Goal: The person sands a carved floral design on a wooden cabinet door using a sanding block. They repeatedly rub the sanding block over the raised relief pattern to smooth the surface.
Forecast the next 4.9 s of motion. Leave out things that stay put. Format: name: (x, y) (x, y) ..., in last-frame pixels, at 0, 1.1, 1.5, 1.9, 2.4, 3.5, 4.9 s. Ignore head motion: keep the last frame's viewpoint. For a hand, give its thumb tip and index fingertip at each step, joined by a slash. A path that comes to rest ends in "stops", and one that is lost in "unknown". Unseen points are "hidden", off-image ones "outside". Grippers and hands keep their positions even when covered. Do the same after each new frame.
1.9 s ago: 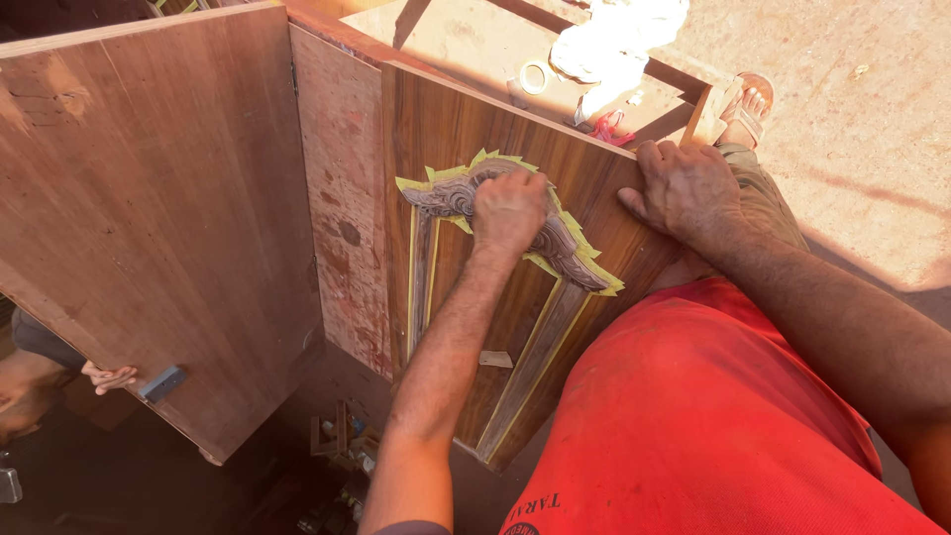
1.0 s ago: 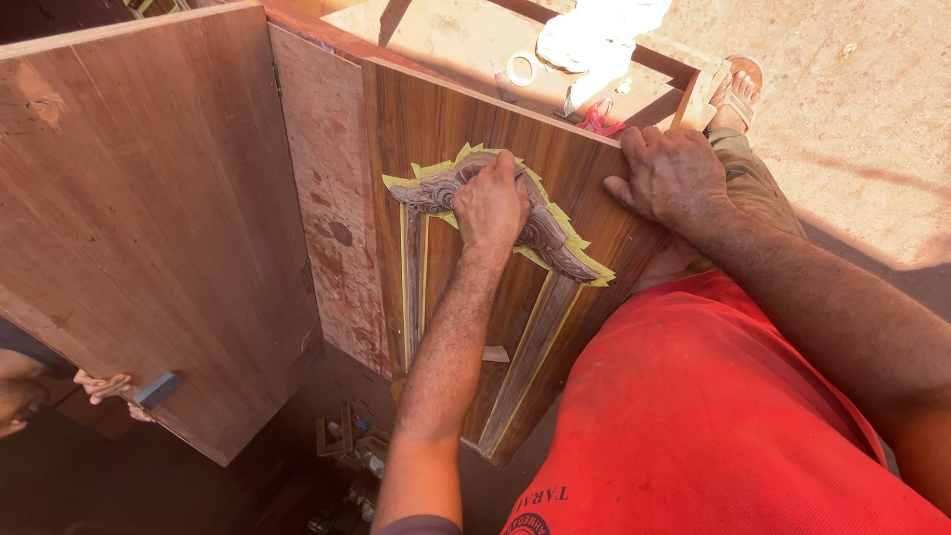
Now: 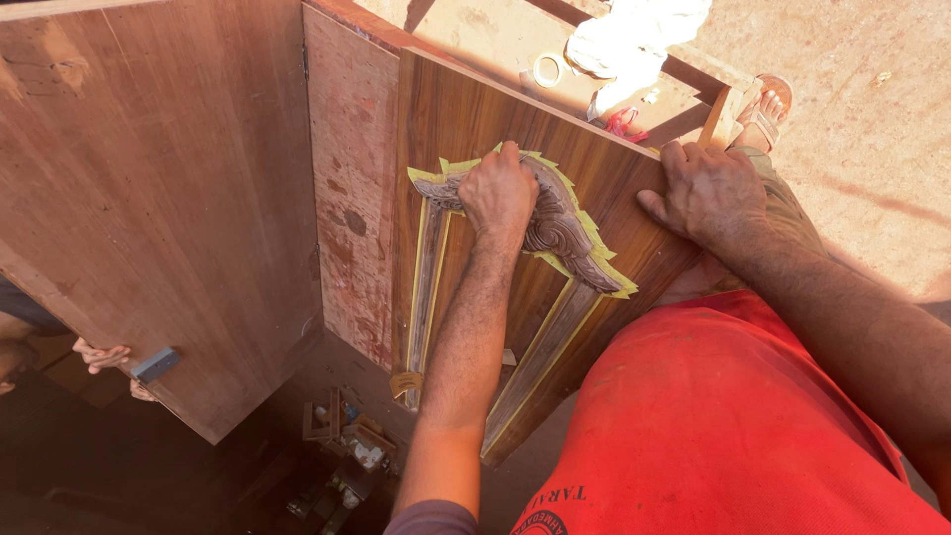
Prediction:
small blue and grey sanding block: hidden hidden hidden (524, 173) (502, 177) (465, 203) (485, 173)
left hand: (517, 170)/(504, 163) (516, 169)/(506, 160) (518, 198)/(520, 190) (533, 176)/(515, 172) (519, 175)/(505, 173) (477, 201)/(462, 199) (488, 175)/(476, 169)

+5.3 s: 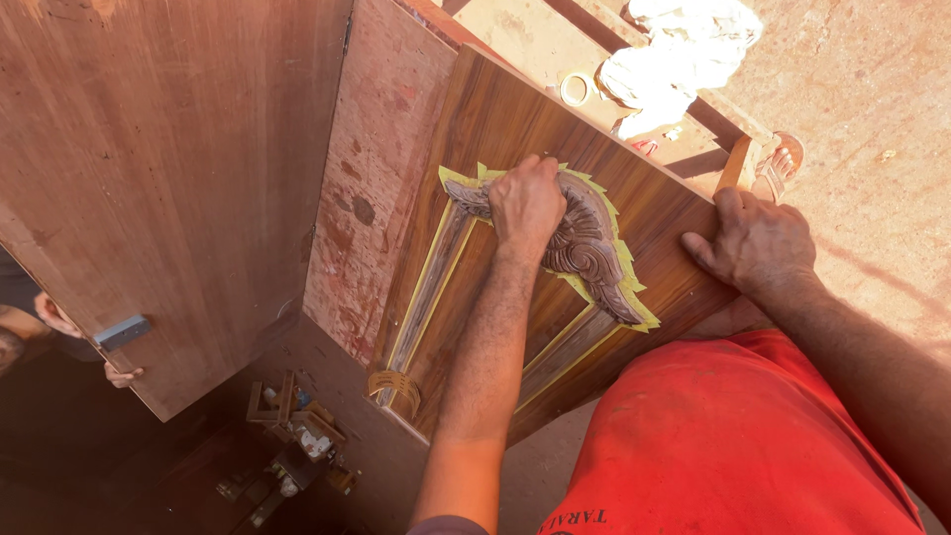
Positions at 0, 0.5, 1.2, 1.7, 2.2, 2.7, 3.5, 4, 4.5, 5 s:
small blue and grey sanding block: (519, 182) (506, 178) (505, 176) (512, 165) (516, 167) (520, 169) (504, 246) (522, 176) (510, 244) (570, 371)
left hand: (551, 181)/(546, 176) (526, 181)/(509, 182) (528, 183)/(510, 187) (525, 177)/(508, 179) (523, 189)/(513, 187) (532, 179)/(522, 185) (512, 236)/(512, 231) (521, 181)/(512, 171) (528, 254)/(505, 246) (578, 371)/(566, 351)
right hand: (684, 238)/(733, 219) (688, 238)/(739, 221) (686, 238)/(737, 217) (687, 236)/(738, 218) (687, 235)/(739, 211) (690, 234)/(743, 215) (704, 233)/(756, 212) (711, 232)/(757, 206) (698, 235)/(740, 206) (695, 233)/(739, 207)

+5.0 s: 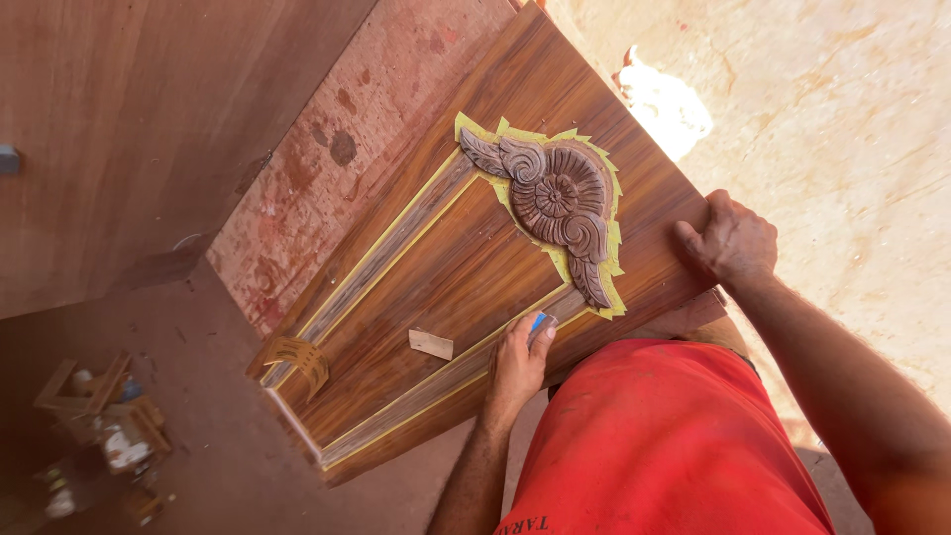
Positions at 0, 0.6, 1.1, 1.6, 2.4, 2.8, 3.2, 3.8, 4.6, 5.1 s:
small blue and grey sanding block: (541, 325) (540, 363) (566, 377) (587, 359) (589, 350) (585, 265) (570, 263) (547, 261) (552, 241) (565, 259)
left hand: (551, 324)/(539, 309) (539, 369)/(543, 353) (557, 382)/(552, 370) (600, 366)/(586, 343) (588, 346)/(577, 332) (596, 279)/(592, 273) (636, 245)/(631, 247) (551, 264)/(546, 250) (559, 252)/(555, 240) (564, 254)/(562, 242)
right hand: (676, 223)/(714, 211) (569, 404)/(545, 357) (569, 381)/(571, 371) (604, 366)/(611, 350) (641, 367)/(631, 364) (684, 342)/(676, 326) (698, 357)/(691, 341) (721, 348)/(709, 337) (694, 312)/(702, 292) (738, 298)/(717, 233)

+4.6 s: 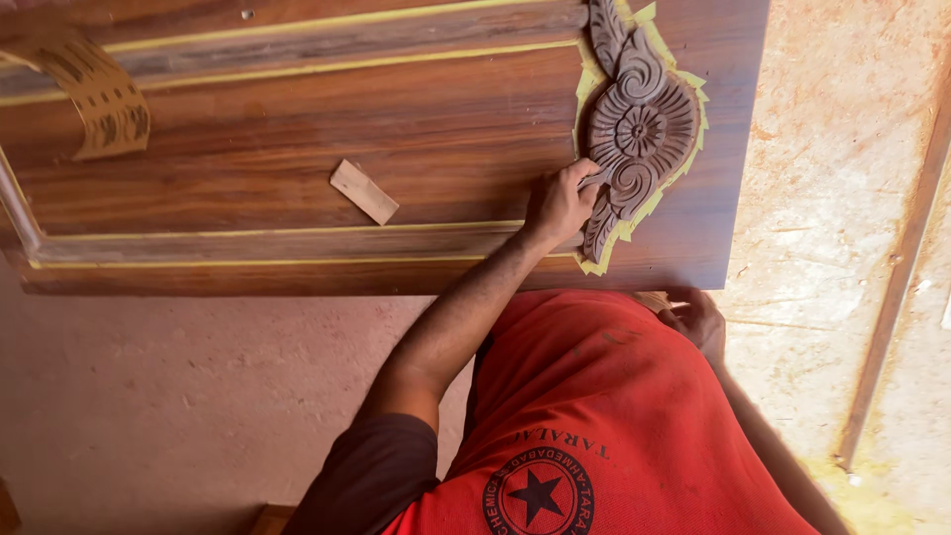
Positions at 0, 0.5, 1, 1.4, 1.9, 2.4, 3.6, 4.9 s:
small blue and grey sanding block: (591, 178) (593, 204) (596, 218) (602, 194) (559, 206) (587, 206) (596, 234) (588, 212)
left hand: (591, 192)/(594, 179) (595, 199)/(606, 186) (587, 233)/(585, 226) (599, 203)/(597, 189) (572, 218)/(566, 209) (601, 196)/(590, 199) (610, 237)/(607, 238) (601, 214)/(589, 213)
right hand: (664, 311)/(668, 297) (675, 312)/(703, 256) (655, 308)/(704, 250) (651, 320)/(706, 247) (661, 308)/(704, 247) (664, 326)/(701, 242) (678, 315)/(699, 242) (684, 336)/(699, 250)

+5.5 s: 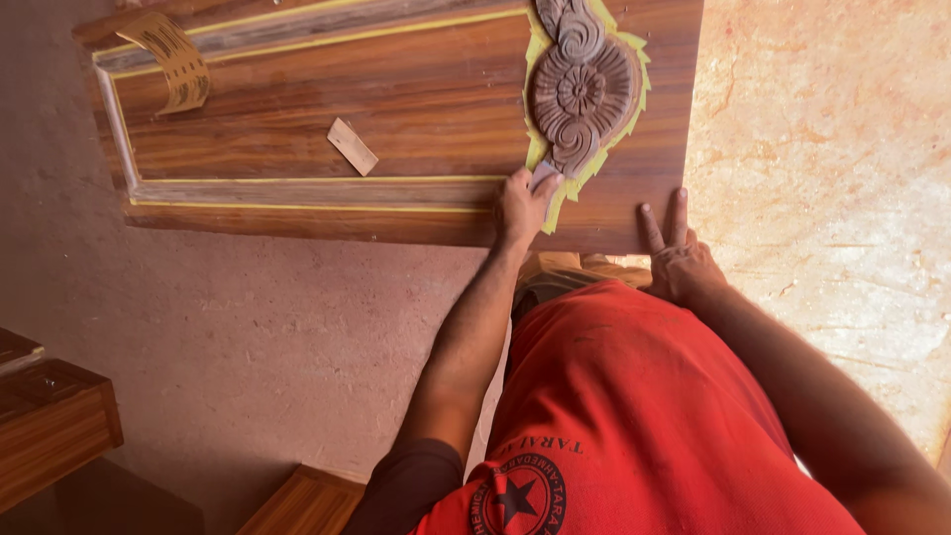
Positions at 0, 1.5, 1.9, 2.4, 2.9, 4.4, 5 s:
small blue and grey sanding block: (544, 175) (530, 217) (527, 194) hidden hidden (522, 219) (540, 223)
left hand: (553, 189)/(535, 200) (547, 218)/(532, 223) (532, 205)/(528, 189) (540, 210)/(544, 181) (536, 203)/(545, 176) (523, 228)/(515, 212) (536, 226)/(525, 198)
right hand: (625, 293)/(645, 203) (639, 292)/(647, 201) (635, 297)/(641, 207) (624, 288)/(645, 200) (641, 296)/(646, 204) (634, 296)/(642, 208) (644, 267)/(637, 195)

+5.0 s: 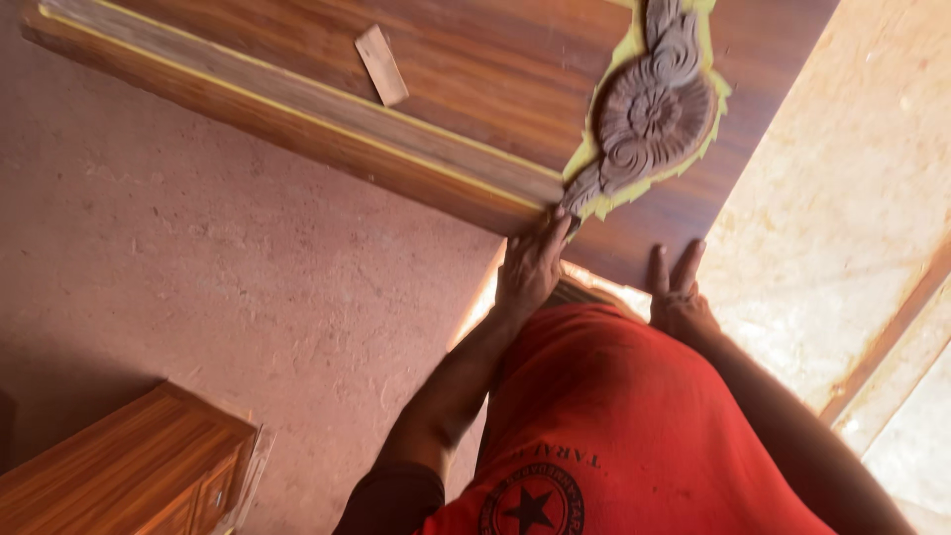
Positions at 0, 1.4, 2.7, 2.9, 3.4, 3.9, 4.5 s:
small blue and grey sanding block: (571, 224) (566, 219) (545, 209) (547, 220) (555, 204) (554, 223) (544, 219)
left hand: (563, 225)/(568, 195) (566, 229)/(575, 199) (542, 221)/(544, 214) (557, 227)/(546, 208) (558, 212)/(554, 220) (561, 223)/(563, 233) (556, 221)/(557, 228)
right hand: (642, 297)/(663, 229) (625, 320)/(666, 240) (624, 325)/(657, 243) (625, 321)/(657, 242) (622, 323)/(659, 241) (621, 320)/(658, 240) (623, 331)/(662, 246)

